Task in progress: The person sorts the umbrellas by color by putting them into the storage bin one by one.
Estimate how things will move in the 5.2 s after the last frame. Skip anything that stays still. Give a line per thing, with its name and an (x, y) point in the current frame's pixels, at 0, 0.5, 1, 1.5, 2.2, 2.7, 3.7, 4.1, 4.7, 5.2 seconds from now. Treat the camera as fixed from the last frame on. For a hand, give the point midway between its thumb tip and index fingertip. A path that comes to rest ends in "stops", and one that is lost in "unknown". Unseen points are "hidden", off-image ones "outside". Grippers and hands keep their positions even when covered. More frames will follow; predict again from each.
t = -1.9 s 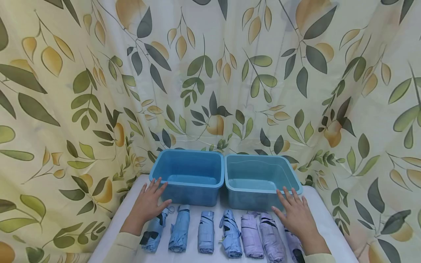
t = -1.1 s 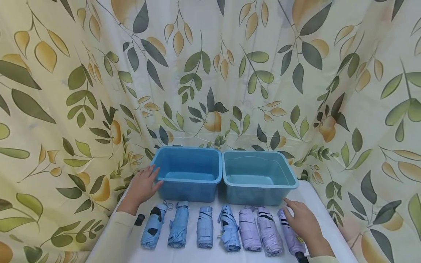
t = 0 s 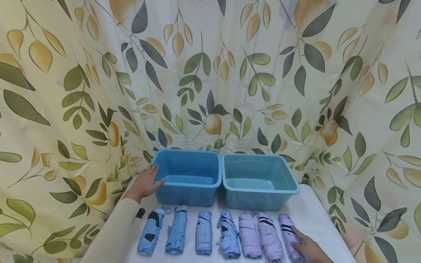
purple folded umbrella: (290, 237) (290, 238) (295, 241) (311, 230) (292, 191) (271, 173) (252, 181) (250, 182) (244, 184) (243, 185)
right hand: (297, 233) (296, 231) (300, 236) (317, 225) (298, 186) (277, 167) (258, 179) (258, 182) (254, 183) (253, 184)

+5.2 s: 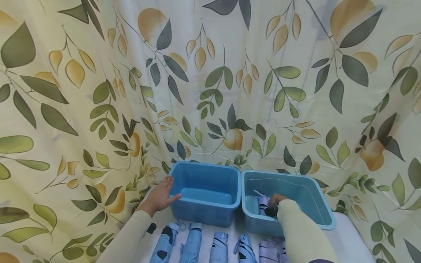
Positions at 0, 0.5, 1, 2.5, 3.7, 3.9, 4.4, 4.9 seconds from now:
purple folded umbrella: (264, 206) (253, 206) stops
purple folded umbrella: (284, 255) (284, 255) (284, 255) (284, 255) outside outside outside outside
right hand: (276, 206) (263, 206) (261, 206) (311, 221) outside outside outside outside

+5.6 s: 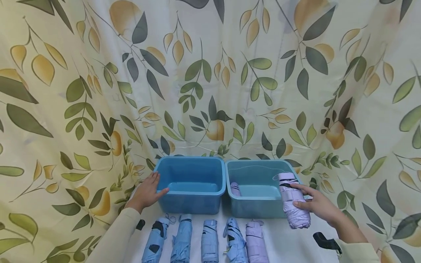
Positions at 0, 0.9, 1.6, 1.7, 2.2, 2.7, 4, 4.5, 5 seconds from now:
purple folded umbrella: (293, 201) (269, 178) (263, 186) (262, 186) (257, 188) hidden (246, 190) stops
right hand: (299, 194) (274, 171) (270, 182) (269, 183) (267, 187) unknown

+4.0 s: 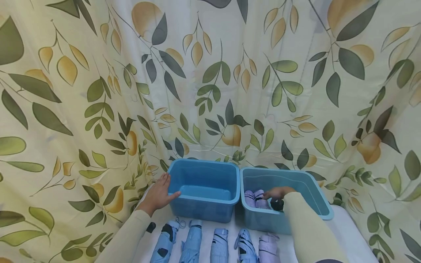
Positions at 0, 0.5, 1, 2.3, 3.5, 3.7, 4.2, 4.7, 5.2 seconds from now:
purple folded umbrella: (268, 251) (268, 251) (268, 251) (268, 251) (267, 256) (267, 255) (273, 256) (292, 256) (302, 228)
right hand: (271, 197) (288, 188) (305, 196) (291, 250) (274, 257) (273, 257) (279, 258) (296, 252) (307, 222)

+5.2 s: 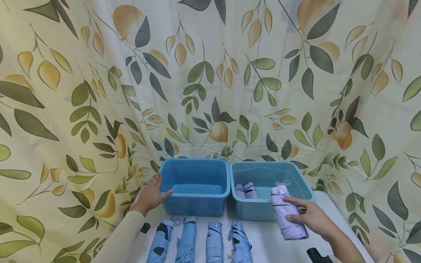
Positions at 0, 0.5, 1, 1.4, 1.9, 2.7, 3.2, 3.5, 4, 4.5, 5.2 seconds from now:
purple folded umbrella: (287, 213) (286, 182) (279, 180) (277, 184) (273, 189) (269, 192) (266, 192) stops
right hand: (291, 207) (291, 177) (283, 175) (281, 181) (278, 186) (276, 190) unknown

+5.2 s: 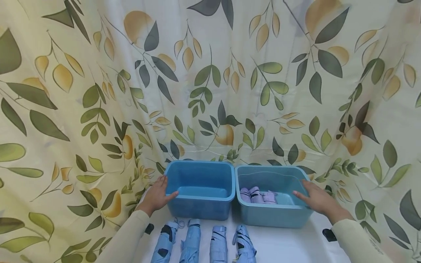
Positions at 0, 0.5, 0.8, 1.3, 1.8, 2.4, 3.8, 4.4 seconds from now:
blue folded umbrella with black patches: (164, 243) (164, 243) (164, 243) (164, 243) (164, 243) (167, 241) (165, 239) (169, 206)
left hand: (180, 184) (180, 184) (179, 184) (174, 190) (167, 218) (179, 235) (179, 235) (182, 201)
right hand: (305, 186) (313, 193) stops

